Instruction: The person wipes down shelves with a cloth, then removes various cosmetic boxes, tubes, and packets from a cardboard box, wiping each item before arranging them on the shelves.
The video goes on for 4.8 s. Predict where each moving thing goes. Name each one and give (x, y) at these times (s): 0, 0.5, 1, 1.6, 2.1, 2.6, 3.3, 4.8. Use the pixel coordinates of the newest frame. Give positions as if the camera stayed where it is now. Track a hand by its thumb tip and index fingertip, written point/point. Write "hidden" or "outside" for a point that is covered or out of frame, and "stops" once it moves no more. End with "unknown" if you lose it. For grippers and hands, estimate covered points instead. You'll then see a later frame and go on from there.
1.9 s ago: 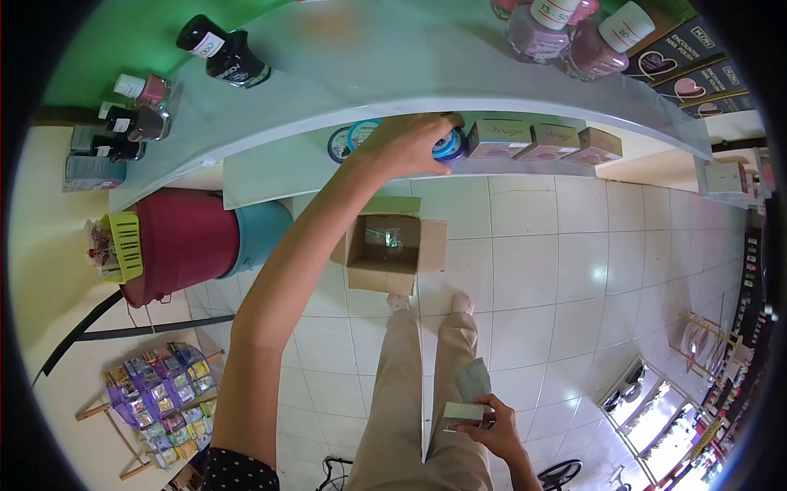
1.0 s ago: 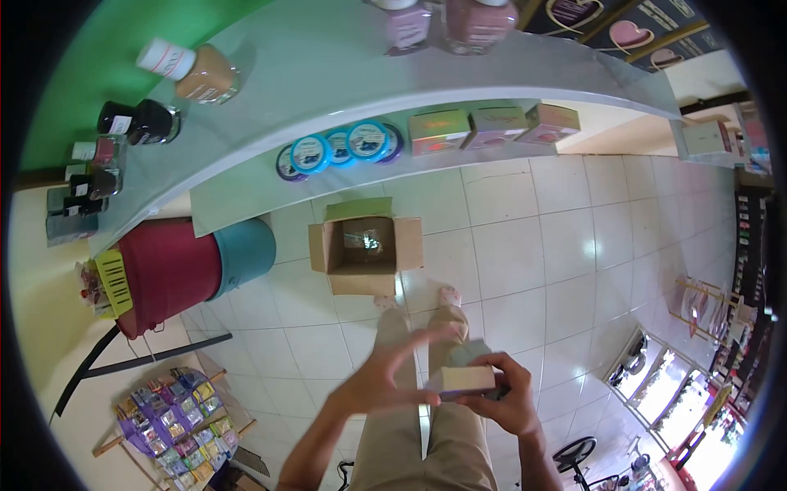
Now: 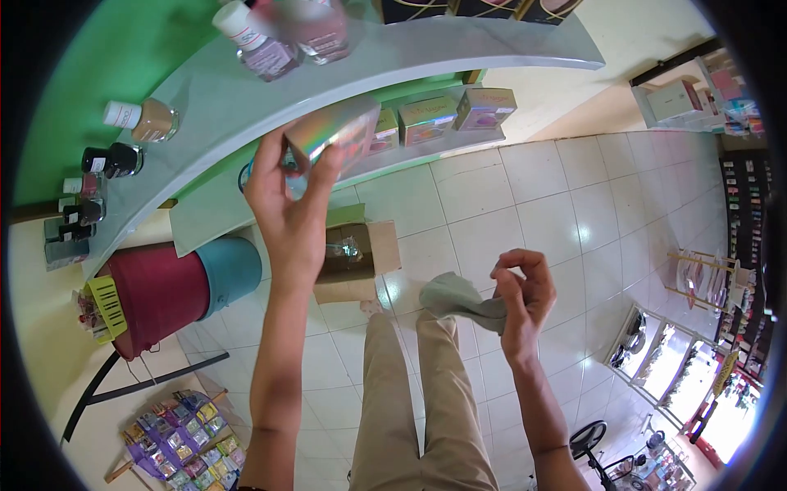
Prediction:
grey cleaning cloth: (460, 300) (503, 260) (513, 153) (510, 197) (408, 378) (343, 316) (440, 300) (297, 330)
small holographic cosmetic box: (332, 135) (416, 81) (419, 78) (417, 82) (429, 76) stops
left hand: (340, 144)/(310, 103) (401, 75)/(383, 61) (408, 88)/(402, 63) (389, 90)/(380, 64) (419, 390)/(422, 385) (325, 325)/(329, 321) (349, 242)/(347, 238) (232, 309)/(238, 301)
right hand: (502, 270)/(505, 261) (520, 213)/(532, 184) (494, 130)/(495, 105) (508, 142)/(510, 114) (389, 350)/(388, 345) (351, 316)/(355, 315) (434, 302)/(437, 301) (305, 336)/(303, 317)

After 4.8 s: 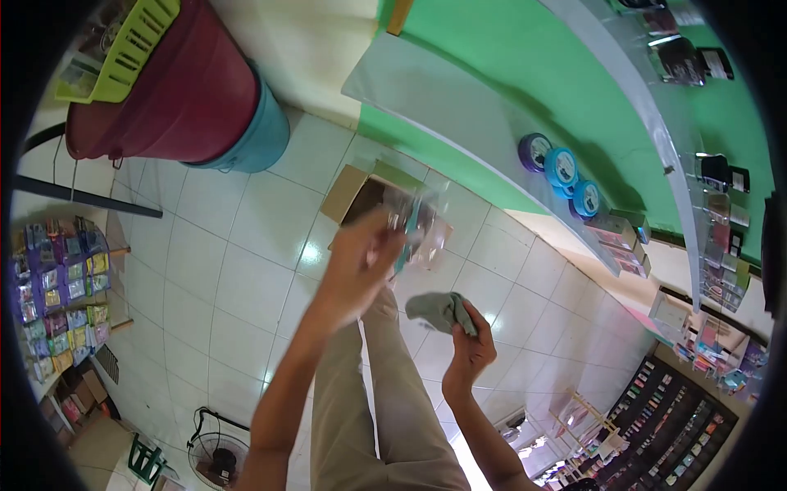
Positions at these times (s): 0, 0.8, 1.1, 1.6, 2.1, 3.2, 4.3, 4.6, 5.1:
grey cleaning cloth: (440, 311) (459, 334) (456, 332) (418, 305) (420, 274) (365, 257) (419, 321) (416, 320) (411, 321)
teal tool in clear packet: (416, 223) (498, 120) (502, 125) (492, 133) stops
teal tool in clear packet: hidden hidden hidden hidden (386, 222) (364, 271) (397, 62) (392, 61) (387, 60)
left hand: (402, 240)/(405, 231) (489, 123)/(485, 106) (483, 119)/(482, 93) (386, 327)/(385, 313) (380, 307)/(369, 296) (345, 275)/(324, 250) (388, 74)/(381, 66) (365, 72)/(361, 59) (363, 61)/(348, 38)
right hand: (456, 324)/(465, 304) (473, 357)/(480, 340) (472, 357)/(478, 339) (425, 282)/(434, 283) (388, 228)/(395, 216) (366, 266)/(372, 260) (429, 322)/(433, 323) (433, 322)/(438, 325) (425, 321)/(430, 322)

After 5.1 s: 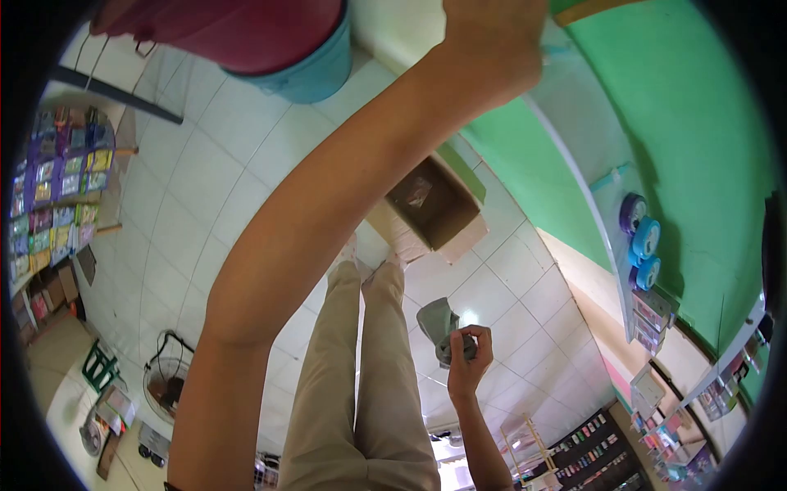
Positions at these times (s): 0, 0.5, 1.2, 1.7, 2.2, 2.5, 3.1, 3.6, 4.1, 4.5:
grey cleaning cloth: (440, 329) (429, 239) (421, 218) (438, 215) (407, 306) (486, 321) (479, 370) (546, 323) (604, 294) (575, 207)
teal tool in clear packet: (553, 50) hidden hidden hidden (535, 52) stops
pink tool in clear packet: (418, 193) (418, 193) (418, 215) (417, 238) (426, 272) (496, 245) (598, 120) (577, 123) stops
left hand: (530, 36)/(529, 2) (390, 284)/(387, 268) (400, 274)/(398, 266) (383, 287)/(368, 260) (411, 315)/(422, 296) (464, 281)/(474, 258) (581, 126)/(571, 117) (529, 309)/(518, 288) (518, 291)/(519, 282) (418, 278)/(427, 276)
right hand: (455, 334)/(460, 336) (427, 211)/(428, 208) (421, 197)/(434, 181) (427, 234)/(432, 233) (420, 302)/(428, 297) (504, 319)/(505, 314) (504, 371)/(502, 369) (573, 333)/(566, 307) (602, 290)/(603, 276) (593, 194)/(591, 176)

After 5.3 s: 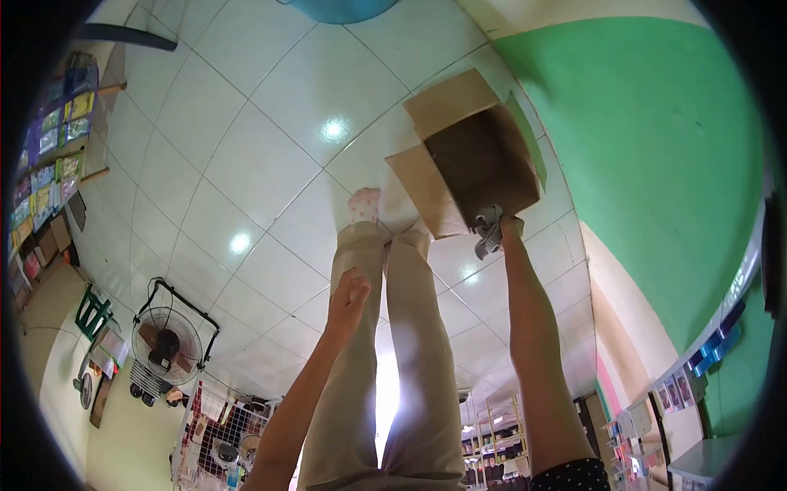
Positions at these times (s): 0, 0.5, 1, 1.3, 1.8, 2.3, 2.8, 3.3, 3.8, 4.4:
grey cleaning cloth: (488, 230) (539, 355) (615, 185) (532, 136) (500, 134) (536, 199) (572, 290) (593, 390) (439, 481) (420, 474)
open cardboard box: (475, 157) (454, 255) (390, 240) (362, 223) (307, 184) (308, 269) (274, 316) (266, 294) (469, 444) outside
left hand: (369, 284)/(358, 267) (359, 286)/(342, 239) (299, 310)/(281, 281) (276, 292)/(255, 261) (259, 237)/(242, 224) (265, 358)/(243, 336) (244, 409)/(218, 388) (211, 378)/(187, 359) (348, 486)/(326, 446) outside
right hand: (505, 210)/(499, 218) (566, 324)/(555, 317) (695, 239)/(699, 217) (577, 218)/(557, 208) (482, 140)/(492, 136) (658, 348)/(670, 327) (696, 277)/(706, 256) (594, 394)/(596, 384) (446, 483)/(447, 474) (422, 479)/(428, 472)

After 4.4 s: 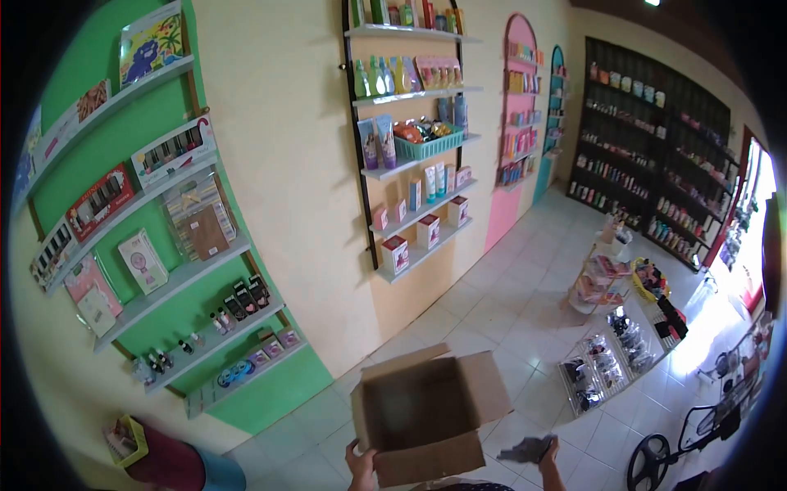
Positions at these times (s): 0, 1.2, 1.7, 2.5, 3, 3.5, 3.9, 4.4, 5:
grey cleaning cloth: (526, 450) (542, 312) (554, 342) (559, 327) (526, 278) (485, 221) (495, 218) (506, 214) (501, 223)
open cardboard box: (422, 411) (479, 306) (437, 333) (425, 336) stops
red and white product box: (395, 254) (395, 254) (395, 254) (395, 254) (443, 267) (479, 233) (496, 231) (504, 225) (489, 216)
left hand: (374, 450)/(358, 439) (457, 328)/(443, 331) (436, 354)/(426, 359) (407, 251)/(387, 266) (441, 269)/(436, 274) (478, 232)/(473, 231) (494, 227)/(491, 227) (512, 227)/(487, 233) (513, 223)/(480, 217)
right hand: (555, 435)/(541, 434) (539, 306)/(547, 311) (554, 344)/(557, 343) (555, 333)/(556, 335) (526, 271)/(523, 280) (498, 220)/(488, 216) (507, 217)/(500, 218) (513, 212)/(510, 218) (521, 227)/(512, 221)

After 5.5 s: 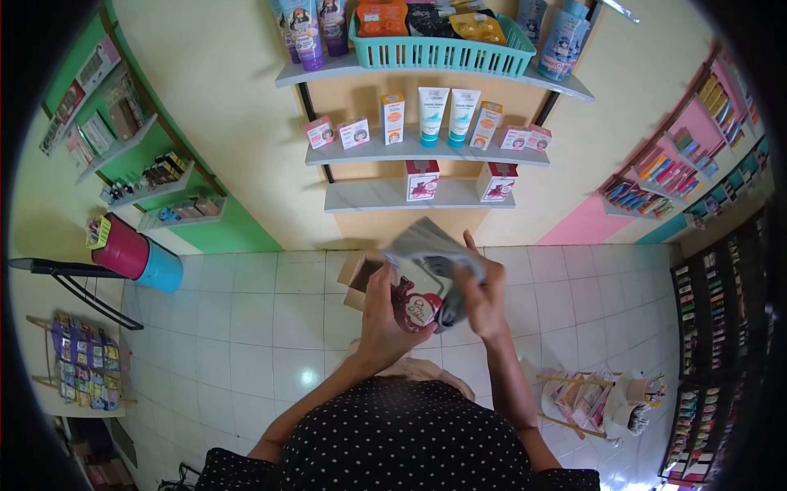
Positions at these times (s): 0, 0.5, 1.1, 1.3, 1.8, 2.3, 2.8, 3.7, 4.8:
grey cleaning cloth: (433, 255) (435, 323) (376, 280) (377, 279) (376, 281) (407, 210) (430, 191) (406, 229) (440, 259)
red and white product box: (418, 298) (402, 300) (366, 263) (367, 264) (368, 267) (370, 266) (370, 266) (370, 266) hidden
red and white product box: (422, 180) (422, 180) (422, 180) (422, 180) (422, 180) (422, 180) (414, 185) (402, 295) (398, 302)
left hand: (429, 324)/(388, 254) (403, 339)/(379, 285) (372, 358)/(360, 342) (375, 338)/(367, 327) (375, 334)/(368, 325) (336, 378)/(323, 364) (326, 372)/(315, 357) (397, 320)/(372, 277) (378, 289)/(412, 278)
right hand: (456, 267)/(450, 260) (412, 311)/(431, 287) (373, 274)/(377, 258) (372, 274)/(375, 259) (376, 279)/(379, 261) (414, 213)/(419, 189) (429, 187)/(428, 158) (421, 238)/(411, 201) (440, 316)/(438, 285)

